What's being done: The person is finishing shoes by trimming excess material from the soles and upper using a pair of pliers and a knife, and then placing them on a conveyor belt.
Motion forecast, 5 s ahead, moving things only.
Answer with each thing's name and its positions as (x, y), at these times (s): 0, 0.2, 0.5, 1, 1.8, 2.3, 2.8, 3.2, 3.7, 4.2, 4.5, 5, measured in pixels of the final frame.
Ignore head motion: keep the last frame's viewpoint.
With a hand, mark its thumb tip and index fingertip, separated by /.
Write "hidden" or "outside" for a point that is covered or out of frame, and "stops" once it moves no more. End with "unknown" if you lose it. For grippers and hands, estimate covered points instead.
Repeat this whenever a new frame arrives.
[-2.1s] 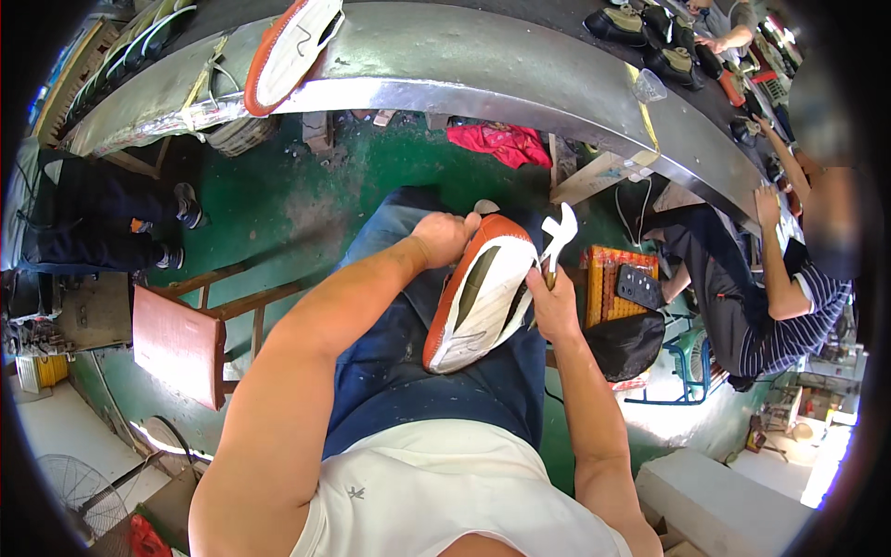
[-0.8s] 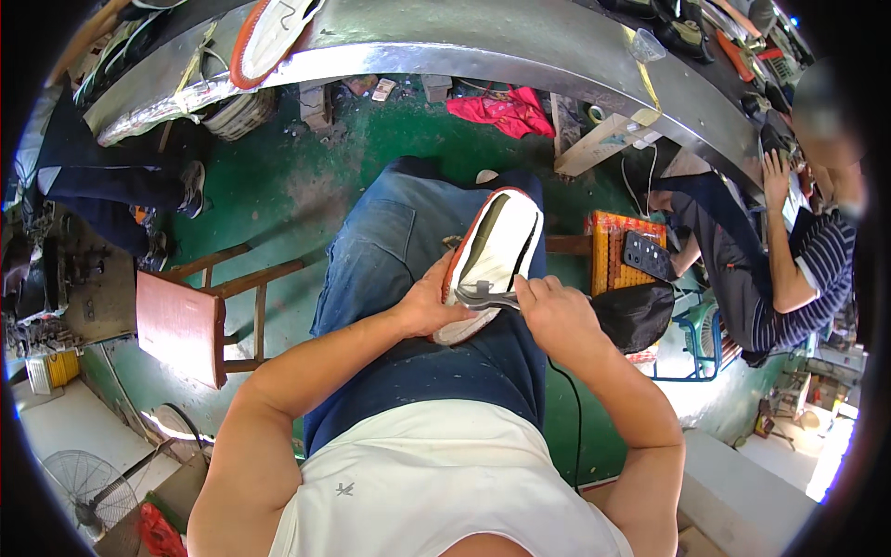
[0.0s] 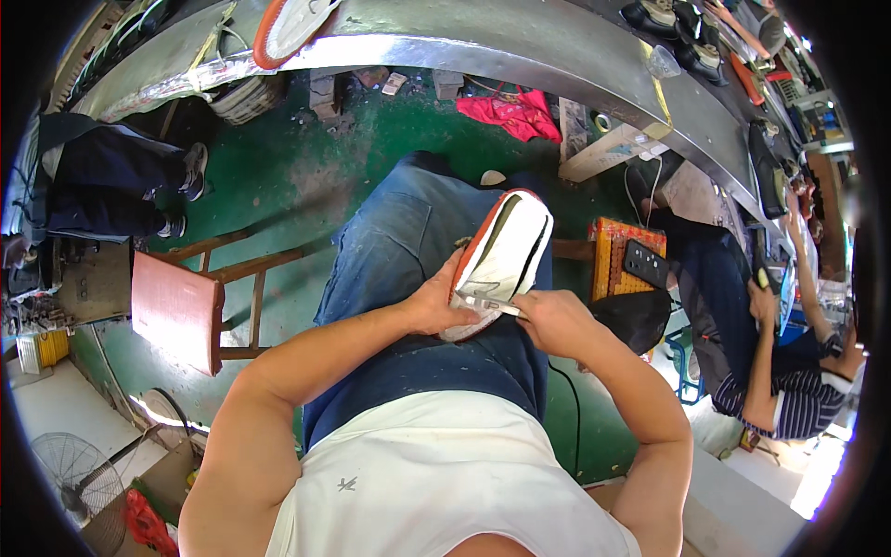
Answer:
metal lasting pliers: (496, 305) (484, 301) (518, 299) (497, 315) (480, 306) (547, 282) (519, 260) (542, 274) (557, 312) (545, 304) stops
orange shoe with white underside: (498, 262) (490, 260) (490, 259) (465, 288) (464, 285) (427, 292) (424, 280) (451, 271) (481, 281) (489, 272) (504, 257) (489, 238)
left hand: (475, 321)/(462, 248) (470, 315)/(461, 245) (473, 314)/(457, 245) (441, 325)/(450, 258) (452, 314)/(445, 259) (400, 283)/(413, 233) (324, 206)/(339, 207) (417, 229)/(406, 193) (521, 269)/(510, 215) (516, 278)/(507, 214) (507, 272)/(502, 199) (501, 264)/(488, 206)
right hand: (524, 317)/(525, 310) (505, 319)/(509, 314) (527, 324)/(527, 312) (523, 343)/(518, 305) (498, 330)/(491, 313) (542, 319)/(541, 302) (500, 293)/(513, 277) (523, 307)/(533, 293) (558, 343)/(562, 321) (576, 330)/(577, 309) (576, 314)/(576, 304) (578, 311)/(572, 302)

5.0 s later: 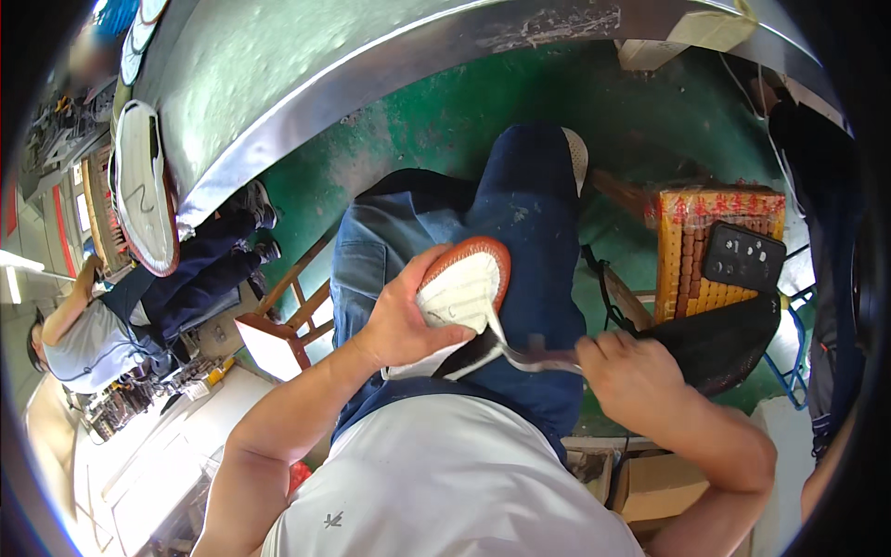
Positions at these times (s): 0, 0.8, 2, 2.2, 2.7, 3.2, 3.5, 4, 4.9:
metal lasting pliers: (540, 361) (577, 394) (463, 377) (497, 381) (484, 314) (470, 272) (471, 294) (481, 365) (433, 362)
orange shoe with white underside: (448, 304) (411, 325) (458, 299) (469, 302) (451, 320) (456, 317) (456, 320) (466, 332) (403, 331)
left hand: (467, 335)/(448, 247) (366, 371)/(354, 315) (411, 318)/(435, 293) (425, 321)/(441, 294) (444, 341)/(428, 301) (450, 348)/(456, 303) (457, 356)/(437, 302) (460, 393)/(434, 322) (362, 339)/(369, 303)
right hand: (593, 376)/(590, 359) (552, 416)/(555, 397) (472, 402)/(483, 387) (504, 417)/(510, 391) (505, 354)/(512, 329) (474, 317)/(513, 309) (480, 331)/(519, 325) (486, 391)/(514, 386) (446, 392)/(452, 365)

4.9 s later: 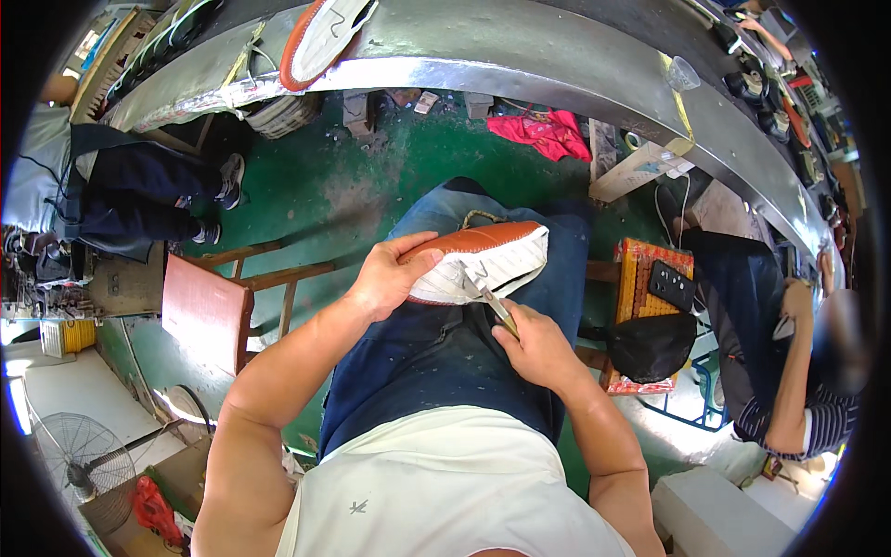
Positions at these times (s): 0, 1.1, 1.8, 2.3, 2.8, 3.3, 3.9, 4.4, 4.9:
metal lasting pliers: (490, 298) (488, 299) (481, 275) (579, 311) (546, 324) (520, 309) (534, 289) (552, 250) (535, 325)
orange shoe with white underside: (476, 262) (478, 259) (476, 264) (484, 242) (510, 288) (509, 288) (516, 279) (523, 276) (507, 285)
left hand: (440, 256)/(439, 239) (449, 251)/(443, 242) (446, 283)/(435, 275) (484, 280)/(484, 215) (473, 291)/(477, 280) (490, 279)/(498, 259) (503, 287)/(513, 243) (510, 290)/(523, 252) (514, 289)/(507, 262)
right hand: (497, 327)/(503, 306) (488, 337)/(496, 316) (486, 309)/(495, 300) (559, 347)/(562, 332) (555, 367)/(554, 336) (526, 343)/(536, 335) (526, 319)/(525, 318) (554, 272)/(554, 295) (541, 359)/(552, 358)

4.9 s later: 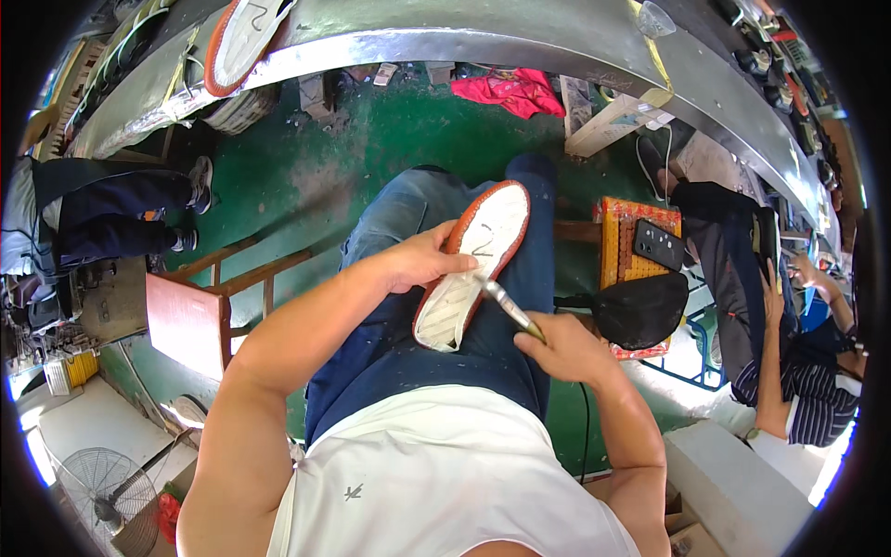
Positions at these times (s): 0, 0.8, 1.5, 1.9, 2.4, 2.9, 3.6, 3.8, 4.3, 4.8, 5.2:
metal lasting pliers: (507, 304) (455, 318) (478, 311) (525, 306) (516, 261) (516, 262) (523, 214) (510, 191) (566, 139) (476, 245) (468, 239)
orange shoe with white underside: (472, 265) (461, 267) (483, 269) (450, 171) outside outside stops
orange shoe with white underside: (246, 36) (246, 36) (246, 36) (246, 36) (246, 36) (257, 41) (450, 259) (452, 260) (448, 257) (432, 263) (425, 258)
left hand: (480, 267)/(474, 237) (476, 258)/(467, 232) (460, 311)/(445, 252) (391, 221)/(413, 161) outside outside (451, 246)/(475, 163) (429, 241)/(485, 163) (459, 220)/(469, 168) (432, 214)/(440, 174) (394, 222)/(434, 170)
right hand: (516, 339)/(529, 336) (468, 352)/(478, 339) (492, 336)/(502, 336) (533, 316)/(516, 328) (532, 272)/(509, 290) (531, 270)/(505, 292) (477, 285)/(517, 240) (492, 253)/(511, 214) (542, 186)/(543, 178) (470, 287)/(465, 284) (469, 272)/(479, 253)

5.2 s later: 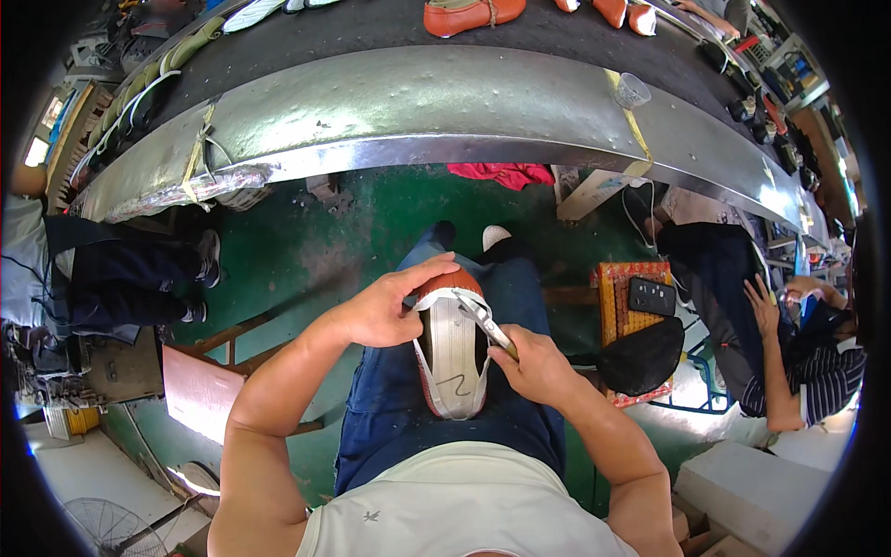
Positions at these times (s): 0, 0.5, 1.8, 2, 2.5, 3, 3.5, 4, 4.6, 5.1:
metal lasting pliers: (487, 324) (511, 376) (558, 338) (535, 368) (506, 372) (537, 324) (510, 334) (572, 349) (531, 360) (520, 359)
orange shoe with white underside: (452, 344) (458, 341) (498, 339) (509, 339) (504, 336) (503, 334) (501, 334) (491, 315) (498, 339) (491, 341)
left hand: (425, 315)/(456, 267) (459, 309)/(455, 266) (473, 364)/(490, 319) (484, 380)/(480, 325) (464, 319)/(479, 319) (486, 341)/(494, 305) (478, 351)/(465, 320) (460, 360)/(464, 285) (488, 349)/(479, 333) (483, 338)/(478, 312)
right hand: (491, 353)/(498, 335) (528, 387)/(525, 365) (540, 370)/(542, 352) (548, 399)/(547, 369) (512, 400)/(521, 388) (548, 352)/(556, 345) (524, 346)/(530, 345) (561, 374)/(556, 372) (548, 389)/(546, 361) (525, 386)/(533, 376)

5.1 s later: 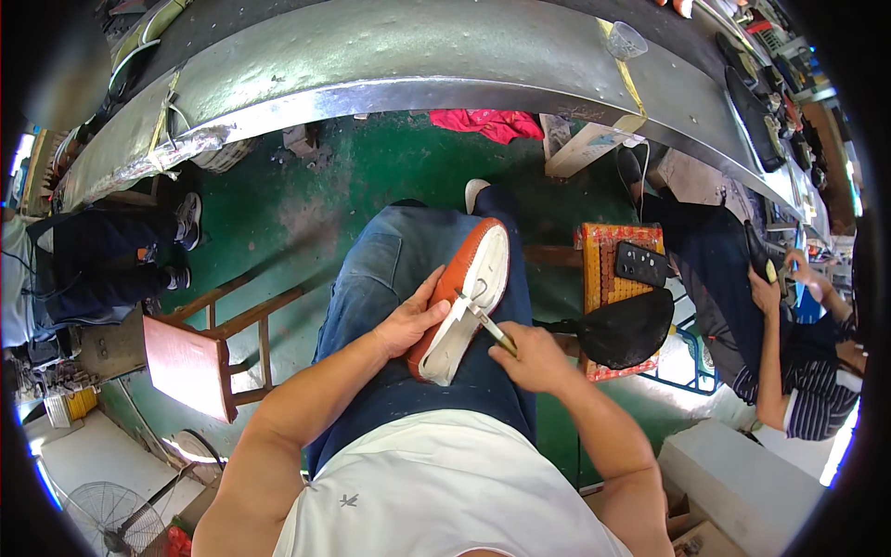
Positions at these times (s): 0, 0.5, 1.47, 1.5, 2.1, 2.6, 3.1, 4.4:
metal lasting pliers: (487, 323) (503, 311) (513, 286) (526, 294) (524, 315) (518, 265) (534, 230) (507, 267)
orange shoe with white underside: (461, 301) (465, 300) (464, 300) (465, 303) (422, 238) outside outside outside
black shoe with white underside: hidden hidden hidden hidden outside outside outside (217, 51)
black shoe with white underside: hidden hidden hidden hidden outside outside outside (279, 63)
left hand: (447, 300)/(446, 270) (461, 314)/(441, 261) (449, 339)/(436, 280) (451, 345)/(439, 283) (390, 268)/(402, 208) outside outside (239, 138)/(217, 103)
right hand: (492, 352)/(501, 342) (500, 344)/(499, 336) (511, 319)/(516, 326) (516, 325)/(518, 332) (529, 326)/(510, 336) (529, 279)/(511, 294) (541, 220)/(519, 245) (517, 276)/(497, 294)

